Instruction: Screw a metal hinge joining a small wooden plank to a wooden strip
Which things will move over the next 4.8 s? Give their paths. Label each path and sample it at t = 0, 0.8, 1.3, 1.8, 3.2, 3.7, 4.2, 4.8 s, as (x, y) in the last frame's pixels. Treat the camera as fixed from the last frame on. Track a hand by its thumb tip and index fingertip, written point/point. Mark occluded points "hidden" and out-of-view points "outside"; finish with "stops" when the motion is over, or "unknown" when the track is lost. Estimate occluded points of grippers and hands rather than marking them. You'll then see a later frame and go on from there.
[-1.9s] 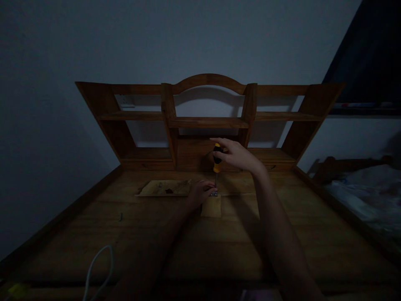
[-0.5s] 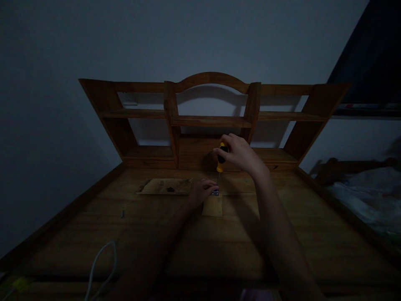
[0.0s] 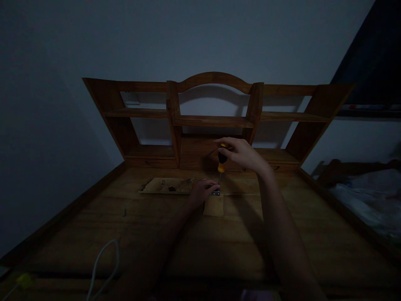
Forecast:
right hand: (220, 148)/(214, 144) (214, 151)/(219, 148) (215, 153)/(217, 146) (217, 152)/(219, 146) (211, 153)/(216, 141) (215, 153)/(220, 145) (221, 154)/(215, 143) (216, 159)/(217, 142)

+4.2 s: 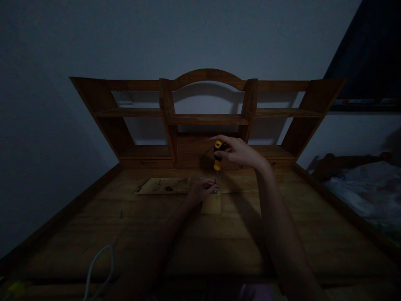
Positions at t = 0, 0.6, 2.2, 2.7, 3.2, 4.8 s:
yellow and black screwdriver: (217, 165) (217, 163) (281, 122) (283, 120) (291, 123) hidden
left hand: (216, 186)/(216, 185) (216, 186)/(216, 185) (161, 173)/(160, 171) unknown
right hand: (216, 152)/(210, 141) (211, 157)/(212, 140) (278, 110)/(306, 81) (275, 112)/(314, 73) (288, 111)/(324, 75) unknown

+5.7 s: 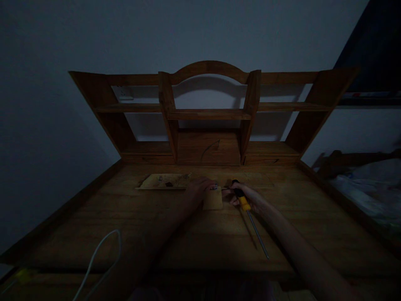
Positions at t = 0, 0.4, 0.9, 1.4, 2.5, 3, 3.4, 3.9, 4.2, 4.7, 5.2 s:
yellow and black screwdriver: (246, 207) (245, 207) (245, 207) (244, 207) (238, 148) (229, 157) (221, 160) stops
right hand: (230, 187)/(229, 187) (229, 187)/(228, 188) (229, 188)/(228, 188) (230, 187)/(229, 186) (235, 128)/(249, 124) (222, 150)/(233, 144) (217, 151)/(225, 145) stops

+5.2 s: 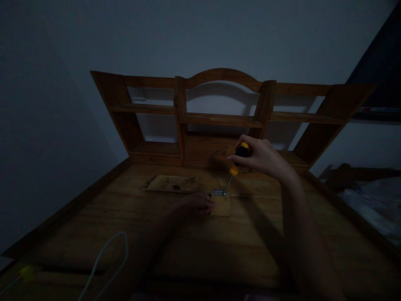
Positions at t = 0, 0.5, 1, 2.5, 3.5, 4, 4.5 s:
right hand: (230, 158)/(239, 152) (229, 157)/(239, 152) (229, 158)/(238, 153) (228, 152)/(231, 154) (230, 152)/(226, 147) stops

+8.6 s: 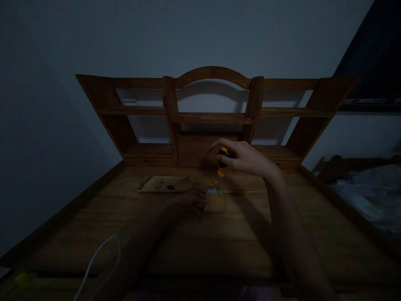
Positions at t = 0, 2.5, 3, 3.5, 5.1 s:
right hand: (221, 157)/(212, 150) (212, 155)/(219, 150) (218, 151)/(213, 148) (222, 152)/(211, 141) (219, 154)/(213, 141)

